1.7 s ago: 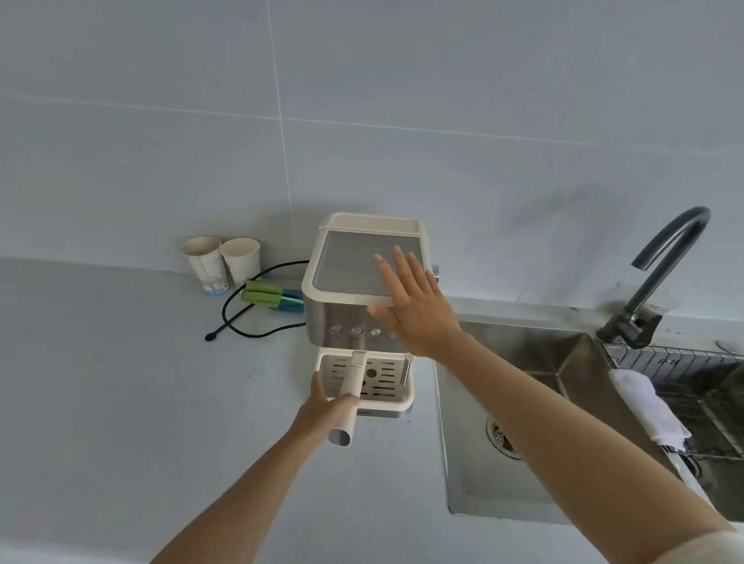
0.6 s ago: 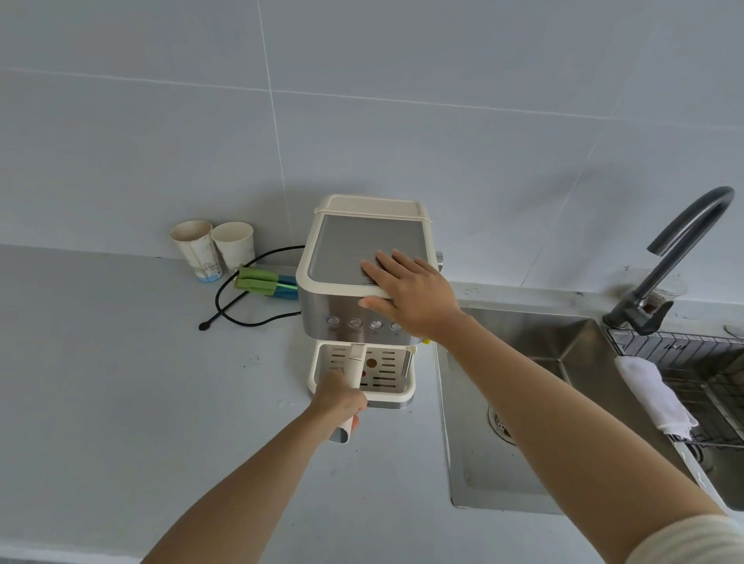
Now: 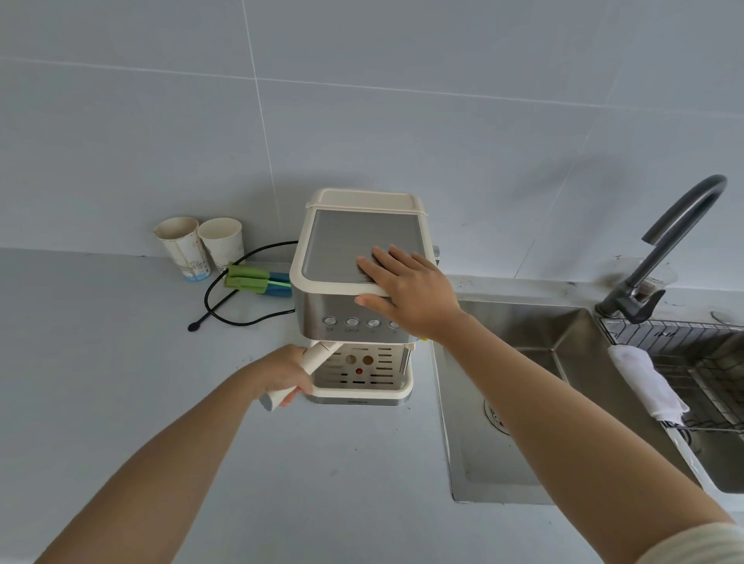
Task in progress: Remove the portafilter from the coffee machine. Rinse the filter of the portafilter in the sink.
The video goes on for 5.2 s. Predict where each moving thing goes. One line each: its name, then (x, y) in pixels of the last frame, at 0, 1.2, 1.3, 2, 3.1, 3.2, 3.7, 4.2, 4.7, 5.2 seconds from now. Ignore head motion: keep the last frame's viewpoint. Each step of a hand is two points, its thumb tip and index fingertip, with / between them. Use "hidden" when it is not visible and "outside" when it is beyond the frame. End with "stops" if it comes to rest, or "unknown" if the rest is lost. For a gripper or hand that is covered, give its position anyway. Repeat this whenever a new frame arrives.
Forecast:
portafilter with cream handle: (314, 359) (302, 344) (301, 348) (308, 421) (486, 392) (508, 382) (585, 338) (569, 331) stops
dark faucet lever: (645, 306) (645, 306) (645, 306) (645, 306) (645, 306) (645, 306) (645, 306) (652, 302) (630, 308) (641, 307)
left hand: (308, 391)/(311, 374) (285, 370)/(299, 350) (284, 375)/(301, 351) (276, 463)/(284, 440) (475, 438)/(473, 420) (502, 425)/(498, 408) (607, 373)/(603, 366) (573, 364)/(572, 354) (563, 357)/(567, 348) (567, 361)/(570, 351)
right hand: (358, 293)/(366, 270) (352, 286)/(365, 268) (351, 288)/(365, 268) (351, 296)/(359, 256) (544, 342)/(560, 326) (557, 347)/(569, 335) (583, 348)/(573, 347) (655, 289)/(642, 300) (626, 292)/(618, 295) (633, 297)/(633, 292)

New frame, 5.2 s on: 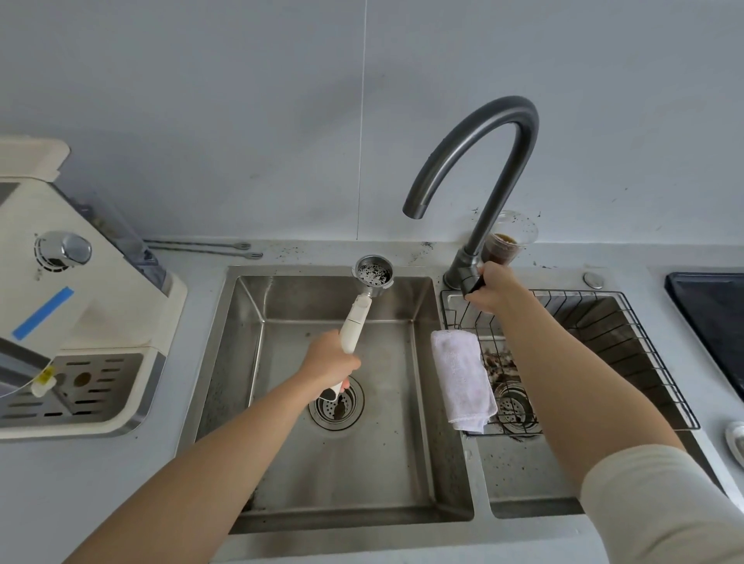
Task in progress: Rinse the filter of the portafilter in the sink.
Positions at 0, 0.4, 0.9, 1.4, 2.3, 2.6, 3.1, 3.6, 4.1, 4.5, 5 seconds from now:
portafilter with cream handle: (355, 322) (360, 324) (366, 331) (368, 342) (360, 326) (364, 335) (366, 327) (349, 318) (338, 304) (334, 306) (344, 320)
left hand: (349, 364)/(348, 354) (354, 364)/(353, 352) (356, 372)/(355, 361) (359, 384)/(357, 370) (345, 360)/(344, 347) (360, 377)/(355, 366) (355, 365)/(357, 348) (332, 351)/(332, 339) (315, 325)/(308, 311) (290, 387)/(297, 352) (343, 366)/(348, 345)
right hand: (468, 267)/(467, 261) (471, 270)/(472, 264) (477, 273)/(477, 274) (424, 301)/(428, 290) (388, 312)/(395, 276) (384, 306)/(392, 282) (389, 305)/(400, 270) (378, 304)/(387, 291) (331, 305)/(328, 305) (322, 310)/(319, 307) (336, 320)/(340, 325)

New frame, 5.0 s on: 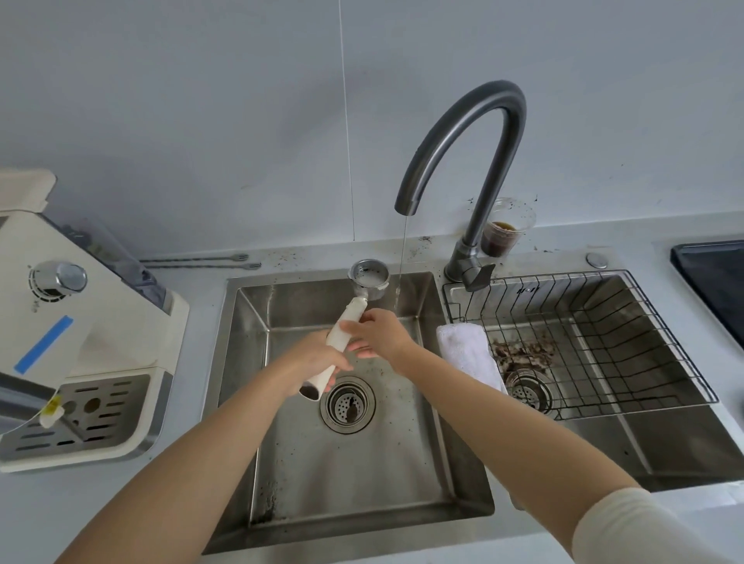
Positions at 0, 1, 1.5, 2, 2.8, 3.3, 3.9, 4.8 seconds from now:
portafilter with cream handle: (346, 323) (376, 340) (371, 331) (340, 322) (341, 319) (339, 316) (366, 314) (334, 277)
left hand: (349, 369)/(353, 348) (368, 385)/(368, 368) (367, 378)/(368, 358) (309, 359)/(327, 338) (312, 355)/(325, 337) (321, 354)/(331, 336) (358, 356)/(359, 338) (290, 293)/(299, 274)
right hand: (339, 324)/(343, 328) (409, 304)/(406, 279) (414, 299)/(389, 277) (420, 294)/(384, 273) (421, 294)/(390, 274) (411, 294)/(394, 275) (411, 300)/(397, 285) (405, 300)/(395, 259)

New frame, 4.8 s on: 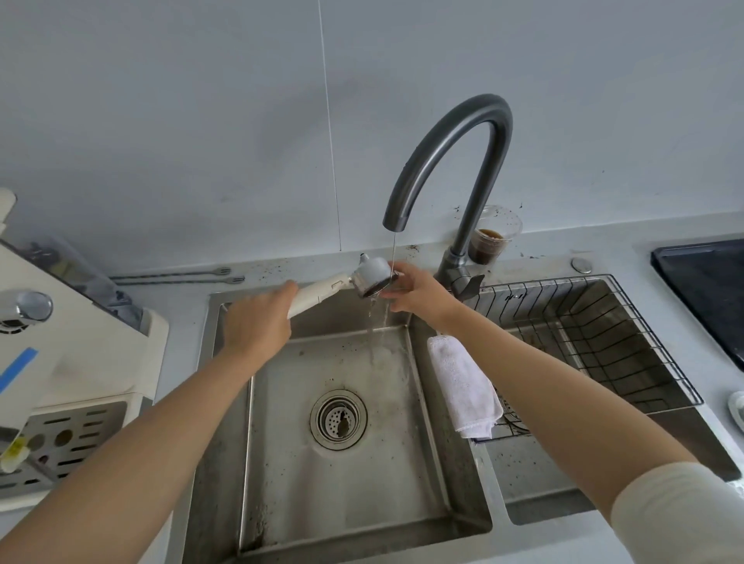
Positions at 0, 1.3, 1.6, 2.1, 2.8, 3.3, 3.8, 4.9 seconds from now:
portafilter with cream handle: (321, 292) (352, 334) (359, 340) (357, 336) (369, 333) (351, 318) (346, 322) (346, 329)
left hand: (276, 310)/(285, 290) (346, 386)/(339, 368) (351, 393)/(344, 378) (349, 390)/(341, 375) (360, 384)/(354, 367) (345, 368)/(339, 355) (335, 367)/(339, 351) (334, 377)/(335, 362)
right hand: (396, 314)/(384, 272) (419, 302)/(391, 263) (414, 303)/(395, 282) (410, 300)/(379, 284) (428, 313)/(378, 292) (367, 279)/(380, 264) (393, 268)/(388, 278) (387, 295)/(387, 283)

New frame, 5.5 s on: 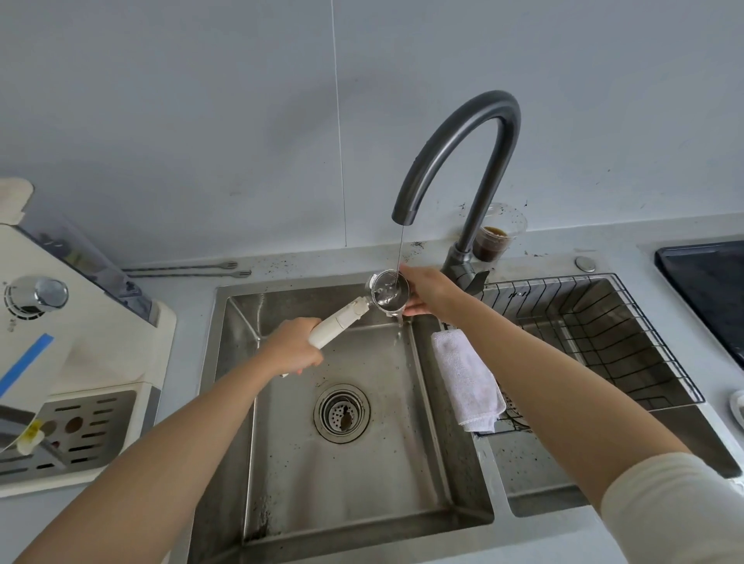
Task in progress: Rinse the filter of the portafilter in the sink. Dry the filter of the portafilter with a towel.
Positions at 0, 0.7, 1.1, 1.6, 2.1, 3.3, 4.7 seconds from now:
portafilter with cream handle: (339, 322) (330, 286) (341, 312) (362, 321) (366, 317) (373, 310) (320, 340)
white towel: (468, 380) (468, 380) (468, 380) (468, 380) (468, 380) (468, 380) (436, 346)
left hand: (315, 360)/(321, 345) (265, 324)/(284, 295) (326, 356)/(327, 338) (356, 371)/(350, 357) (362, 368)/(354, 355) (370, 359)/(362, 347) (261, 405)/(275, 373)
right hand: (398, 264)/(389, 285) (398, 271)/(381, 269) (403, 261)/(389, 264) (413, 257)/(401, 257) (440, 269)/(432, 278) (470, 261)/(468, 273) (425, 310)/(424, 320)

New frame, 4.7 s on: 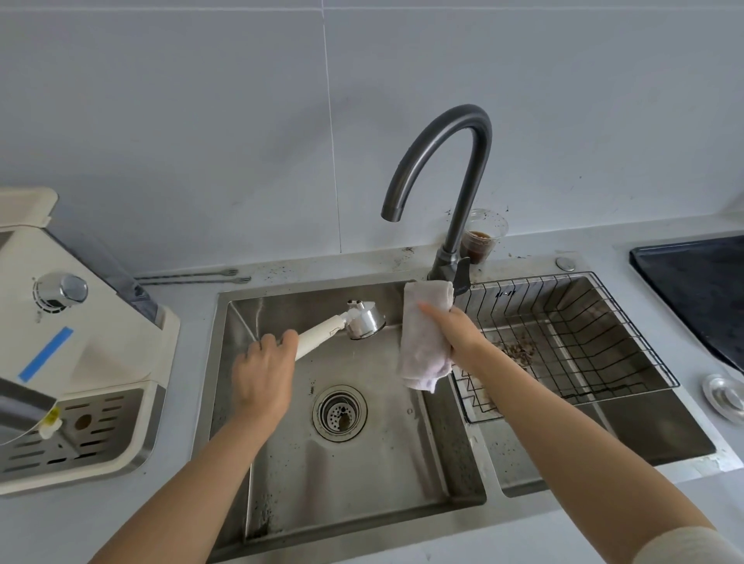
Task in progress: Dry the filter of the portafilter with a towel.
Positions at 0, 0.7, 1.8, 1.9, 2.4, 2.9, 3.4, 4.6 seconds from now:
portafilter with cream handle: (319, 335) (333, 329) (346, 305) (341, 301) (322, 303) (338, 313) (336, 311) (341, 319)
white towel: (425, 335) (389, 289) (377, 309) (371, 308) (404, 284) (368, 278) (391, 304) (387, 303)
left hand: (263, 397)/(276, 366) (312, 349)/(304, 337) (350, 350)/(345, 338) (341, 342)/(333, 329) (323, 348)/(316, 334) (334, 361)/(331, 346) (323, 358)/(323, 341) (332, 362)/(332, 348)
right hand: (415, 304)/(415, 314) (381, 316)/(363, 303) (389, 267)/(365, 276) (380, 275)/(364, 282) (412, 261)/(421, 252) (370, 286)/(361, 255) (386, 282)/(365, 274) (379, 267)/(376, 273)

